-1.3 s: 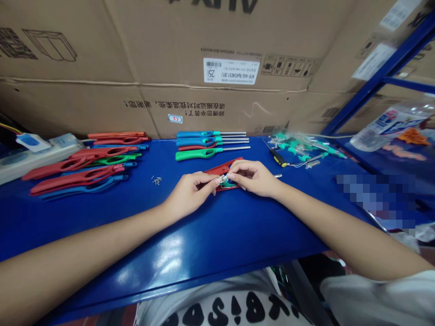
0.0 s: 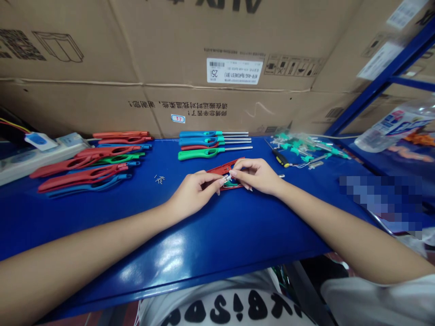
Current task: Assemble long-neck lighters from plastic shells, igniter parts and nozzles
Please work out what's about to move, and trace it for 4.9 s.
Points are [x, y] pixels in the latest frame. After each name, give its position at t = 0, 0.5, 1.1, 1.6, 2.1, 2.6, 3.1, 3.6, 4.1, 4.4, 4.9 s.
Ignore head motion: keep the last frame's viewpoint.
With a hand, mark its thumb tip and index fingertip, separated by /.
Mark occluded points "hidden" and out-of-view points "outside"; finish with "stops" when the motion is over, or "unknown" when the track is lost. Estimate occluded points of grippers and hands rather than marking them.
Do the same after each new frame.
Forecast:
left hand: [226, 180]/[224, 192] [226, 181]/[227, 180] [222, 187]/[222, 188] [222, 191]/[223, 190] stops
right hand: [230, 174]/[233, 178] [233, 166]/[233, 173] [236, 165]/[235, 169] [236, 165]/[235, 169] [238, 188]/[229, 186] [239, 194]/[226, 191] [237, 194]/[226, 191] [239, 190]/[230, 189] [243, 190]/[242, 188] [243, 189]/[241, 189] [241, 185]/[238, 186]

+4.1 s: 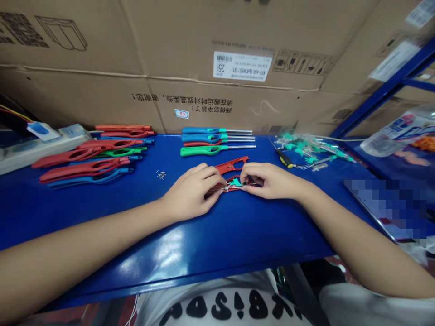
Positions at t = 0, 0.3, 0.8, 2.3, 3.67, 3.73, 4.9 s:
red lighter body with igniter and metal nozzle: [231, 187] [231, 186] [232, 186] [216, 192] stops
red lighter cover shell: [229, 166] [229, 166] [229, 166] [229, 166] [213, 180] [213, 183] [212, 187]
left hand: [222, 190]/[226, 187] [221, 190]/[226, 187] [221, 189]/[226, 188] [204, 197]/[208, 193] [197, 188]/[205, 175] [197, 190]/[205, 177] [198, 195]/[205, 185]
right hand: [245, 189]/[245, 187] [245, 188]/[243, 188] [243, 184]/[240, 185] [237, 191]/[231, 194] [225, 189]/[222, 175] [225, 192]/[223, 178] [228, 194]/[221, 181]

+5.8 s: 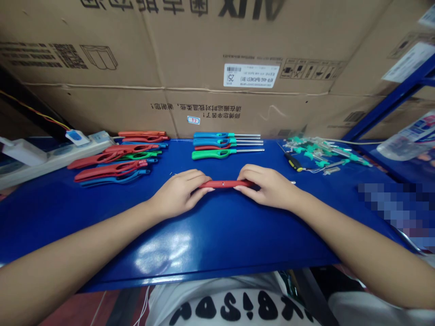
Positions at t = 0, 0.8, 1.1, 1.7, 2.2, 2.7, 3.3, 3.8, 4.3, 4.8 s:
red lighter body with igniter and metal nozzle: [224, 186] [223, 191] [223, 194] [219, 178] [219, 183] [219, 182] [218, 189] [220, 192] [225, 189] [227, 191]
red lighter cover shell: [224, 183] [223, 188] [223, 192] [219, 175] [219, 181] [219, 179] [218, 187] [220, 189] [225, 187] [227, 188]
green nozzle collar: hidden hidden hidden [259, 168] [248, 179] [248, 175] [243, 183] [244, 185] [252, 185] [254, 186]
black and yellow screwdriver: [294, 162] [294, 162] [294, 162] [294, 162] [294, 162] [294, 162] [294, 162] [294, 162] [295, 155] [296, 150]
left hand: [212, 190]/[213, 185] [215, 196]/[222, 182] [217, 202]/[224, 190] [209, 186]/[216, 175] [210, 189]/[217, 176] [211, 187]/[217, 174] [211, 197]/[217, 186] [215, 199]/[219, 186] [214, 195]/[217, 178] [209, 194]/[218, 187]
right hand: [237, 189]/[239, 186] [238, 186]/[240, 188] [237, 195]/[235, 192] [253, 174]/[249, 165] [246, 183]/[239, 182] [248, 180]/[248, 176] [244, 186]/[242, 184] [243, 189]/[242, 188] [256, 165]/[265, 174] [289, 155]/[291, 153]

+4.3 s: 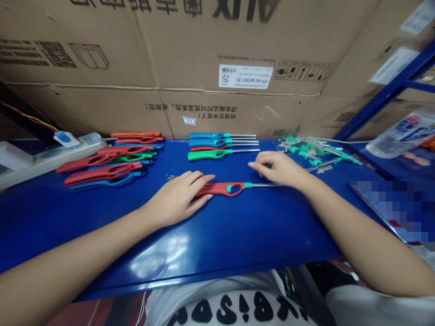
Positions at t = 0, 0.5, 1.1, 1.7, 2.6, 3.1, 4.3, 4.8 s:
black and yellow screwdriver: [289, 155] [290, 150] [215, 164] [196, 163] [193, 165] [233, 150] [245, 156] [243, 158]
small silver screw: hidden hidden hidden hidden hidden [195, 163] [208, 186] [209, 192]
left hand: [211, 196]/[214, 179] [206, 195]/[215, 187] [210, 203]/[218, 193] [211, 205]/[217, 196] [211, 205]/[216, 196] [215, 205]/[221, 191] [211, 192]/[212, 190] [213, 196]/[212, 196]
right hand: [252, 166]/[261, 174] [284, 155]/[286, 153] [219, 158]/[219, 167] [203, 155]/[206, 161] [200, 160]/[201, 160] [242, 135]/[242, 149] [256, 136]/[248, 150] [252, 138]/[246, 154]

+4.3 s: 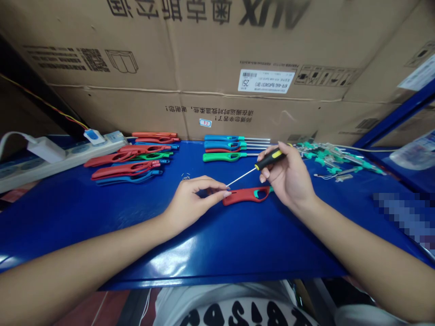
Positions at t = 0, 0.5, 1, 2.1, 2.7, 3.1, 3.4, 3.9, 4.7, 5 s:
black and yellow screwdriver: [270, 159] [268, 162] [270, 162] [271, 164] [261, 172] [258, 167] [259, 163] [258, 165] [250, 170] [248, 171]
small silver screw: [226, 187] [227, 193] [228, 193] [229, 194] [229, 195] [230, 195] [230, 195] [231, 199] [232, 202] [233, 204]
left hand: [228, 193]/[229, 192] [231, 198]/[229, 198] [229, 196]/[230, 197] [229, 197]/[229, 199] [232, 203]/[233, 202] [232, 203]/[233, 202] [232, 209]/[232, 191] [232, 209]/[232, 196] [233, 213]/[230, 203] [235, 215]/[233, 205]
right hand: [278, 140]/[269, 154] [275, 141]/[267, 157] [278, 141]/[271, 158] [279, 146]/[273, 159] [248, 189]/[256, 156] [245, 186]/[255, 146] [245, 180]/[257, 142] [244, 183]/[255, 143] [242, 190]/[245, 149] [238, 192]/[239, 152]

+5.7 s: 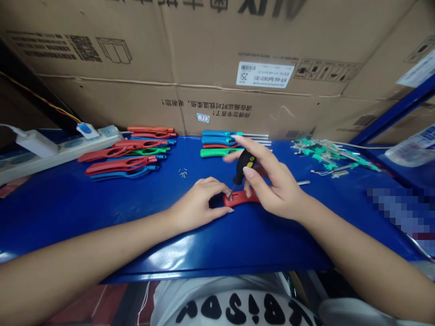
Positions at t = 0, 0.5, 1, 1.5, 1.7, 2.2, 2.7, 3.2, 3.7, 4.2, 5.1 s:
black and yellow screwdriver: [244, 167] [260, 176] [253, 170] [251, 167] [251, 168] [253, 169] [251, 168] [248, 170] [251, 176] [247, 176] [244, 177]
right hand: [244, 175]/[233, 143] [248, 174]/[241, 157] [253, 168]/[244, 139] [250, 169]/[242, 144] [256, 165]/[242, 147] [249, 171]/[239, 155] [253, 168]/[239, 140] [249, 175]/[238, 148] [250, 178]/[238, 158] [254, 176]/[233, 157] [248, 175]/[231, 168]

